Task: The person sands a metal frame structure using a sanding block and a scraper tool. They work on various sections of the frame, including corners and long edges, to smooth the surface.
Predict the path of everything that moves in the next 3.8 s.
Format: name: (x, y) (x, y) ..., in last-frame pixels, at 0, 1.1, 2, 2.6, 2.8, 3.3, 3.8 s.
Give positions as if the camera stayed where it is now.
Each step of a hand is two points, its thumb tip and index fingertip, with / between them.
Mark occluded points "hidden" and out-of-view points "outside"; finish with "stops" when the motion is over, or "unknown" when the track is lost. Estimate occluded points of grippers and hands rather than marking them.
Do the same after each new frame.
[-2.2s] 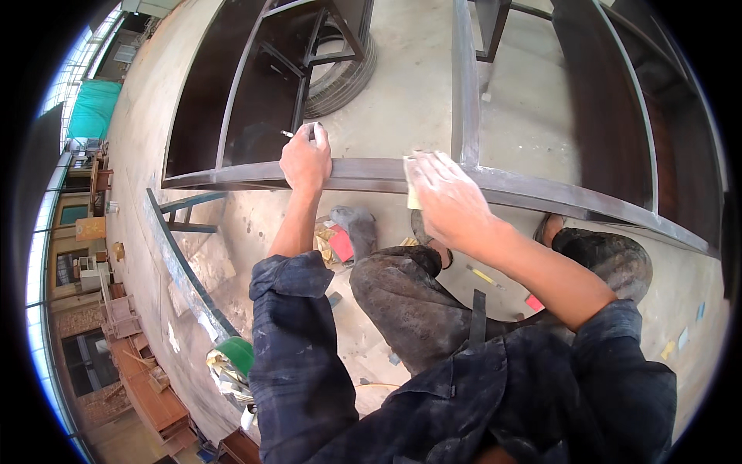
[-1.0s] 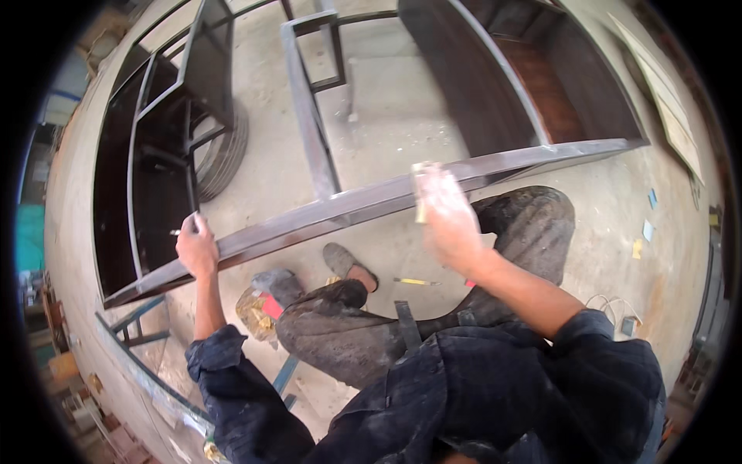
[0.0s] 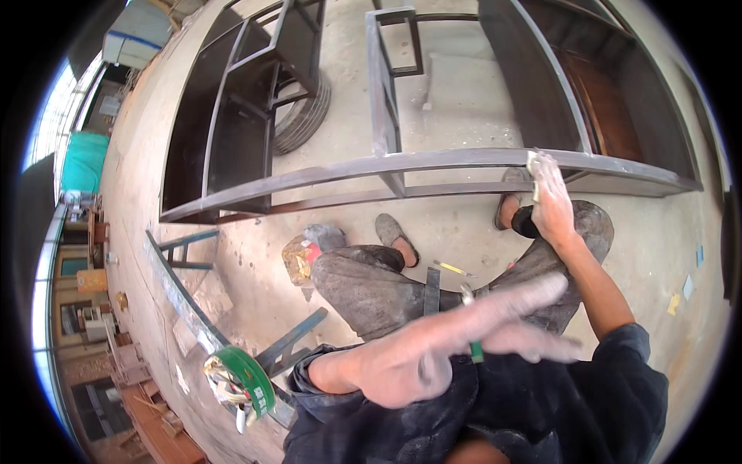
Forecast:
pale yellow folded sandpaper: (533, 172) (397, 243) (232, 190) (227, 188) (278, 176) (251, 189) (348, 177)
cigarette: (473, 327) (463, 237) stops
left hand: (435, 376)/(546, 262) (393, 256)/(395, 230) (236, 195)/(228, 184) (235, 195)/(226, 190) (265, 188)/(257, 175) (267, 199)/(261, 179) (343, 193)/(333, 164)
right hand: (539, 192)/(536, 159) (410, 226)/(397, 215) (376, 79)/(383, 64) unknown

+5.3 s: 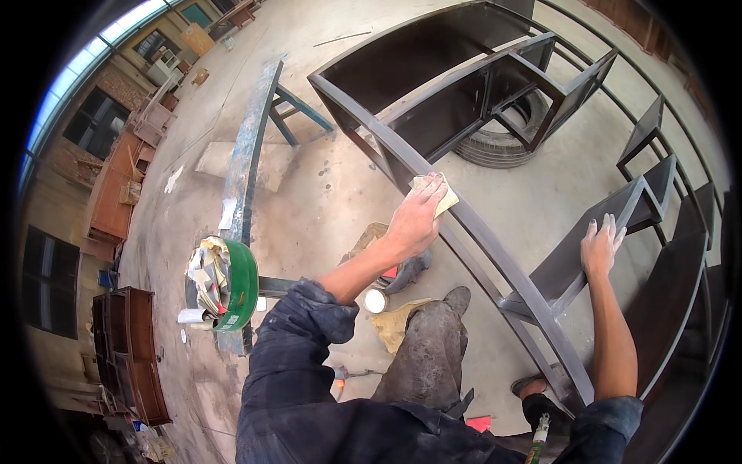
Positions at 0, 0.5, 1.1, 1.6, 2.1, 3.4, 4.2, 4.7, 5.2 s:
pale yellow folded sandpaper: (444, 197) (378, 139) (438, 217) (486, 259) (406, 292) (475, 295) (391, 195) (409, 214) (407, 206)
left hand: (425, 193)/(431, 171) (385, 154)/(383, 135) (444, 252)/(466, 221) (465, 255)/(487, 235) (403, 286)/(412, 286) (458, 301)/(477, 280) (388, 203)/(394, 187) (397, 223)/(408, 200) (401, 222)/(409, 198)

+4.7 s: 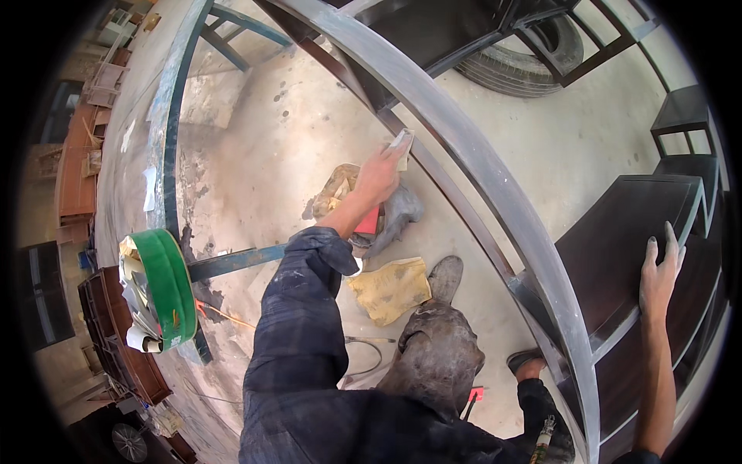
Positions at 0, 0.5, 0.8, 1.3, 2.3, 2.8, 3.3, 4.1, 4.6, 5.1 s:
pale yellow folded sandpaper: (402, 150) (400, 139) (409, 149) (415, 158) (484, 262) (479, 257) (495, 272) (500, 283) (489, 269) (497, 286)
left hand: (386, 162)/(402, 131) (391, 160)/(403, 129) (392, 161)/(407, 130) (398, 173)/(415, 142) (464, 269)/(485, 250) (478, 277)/(493, 256) (487, 281)/(502, 263) (485, 290)/(504, 279) (477, 281)/(497, 271) (480, 288)/(496, 279)

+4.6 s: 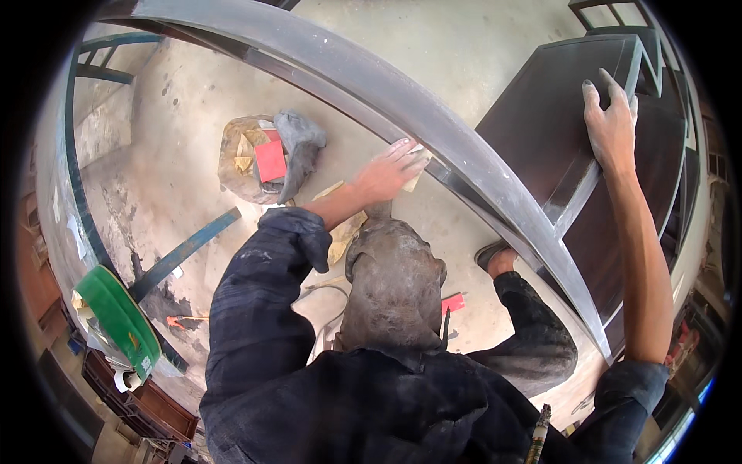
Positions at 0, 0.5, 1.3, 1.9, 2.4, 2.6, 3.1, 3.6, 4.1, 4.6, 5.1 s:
pale yellow folded sandpaper: (416, 169) (431, 185) (445, 173) (443, 175) (430, 173) (442, 178) (383, 132) (275, 72) (254, 70) (254, 73) (260, 68)
left hand: (407, 186)/(425, 169) (414, 192)/(428, 177) (440, 196)/(440, 166) (434, 192)/(441, 164) (416, 186)/(428, 157) (419, 191)/(434, 162) (384, 159)/(395, 127) (280, 95)/(280, 66) (251, 76)/(255, 51) (250, 83)/(256, 54) (264, 94)/(268, 60)
right hand: (589, 84)/(606, 73) (588, 83)/(605, 72) (589, 80)/(604, 70) (588, 76)/(604, 66) (587, 78)/(603, 68) (587, 78)/(603, 68) (589, 80)/(604, 70) (591, 91)/(600, 78) (595, 93)/(603, 78) stops

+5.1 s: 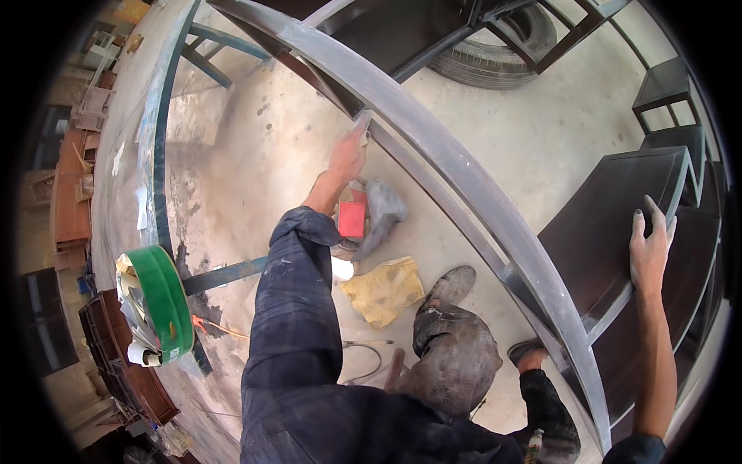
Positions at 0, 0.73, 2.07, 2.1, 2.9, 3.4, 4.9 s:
pale yellow folded sandpaper: (364, 130) (361, 125) (354, 131) (354, 135) (417, 188) (479, 268) (372, 131)
left hand: (362, 155)/(373, 125) (351, 141)/(363, 111) (352, 149)/(364, 121) (354, 150)/(367, 122) (415, 208)/(428, 187) (458, 262)/(476, 248) (377, 154)/(382, 128)

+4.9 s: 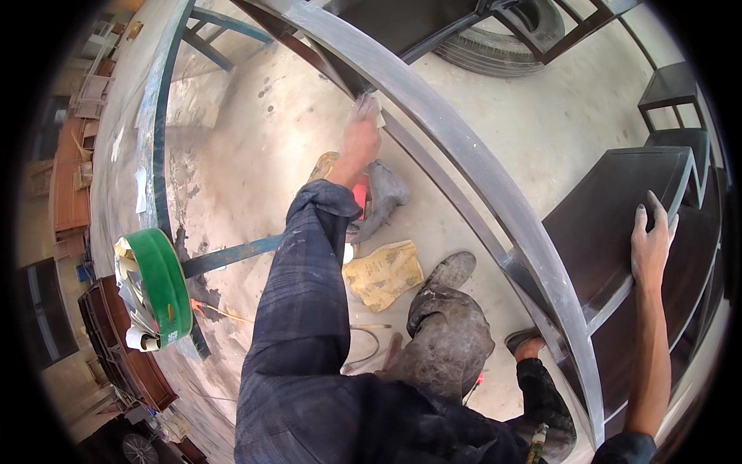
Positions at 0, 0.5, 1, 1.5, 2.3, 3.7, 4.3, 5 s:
pale yellow folded sandpaper: (376, 114) (385, 163) (480, 393) (490, 454) (601, 436) (598, 421) (586, 403) (533, 351)
cigarette: (537, 444) (537, 444) (537, 444) (537, 444) (537, 444) hidden hidden (573, 117)
left hand: (380, 137)/(386, 111) (384, 182)/(396, 162) (469, 384)/(474, 378) (496, 447)/(494, 441) (509, 407)/(502, 401) unknown
right hand: (643, 208)/(651, 191) (619, 181)/(632, 171) (474, 415)/(499, 402) (500, 461)/(488, 448) (595, 432)/(603, 432) (588, 428)/(603, 422) (578, 410)/(600, 405) (527, 361)/(546, 348)

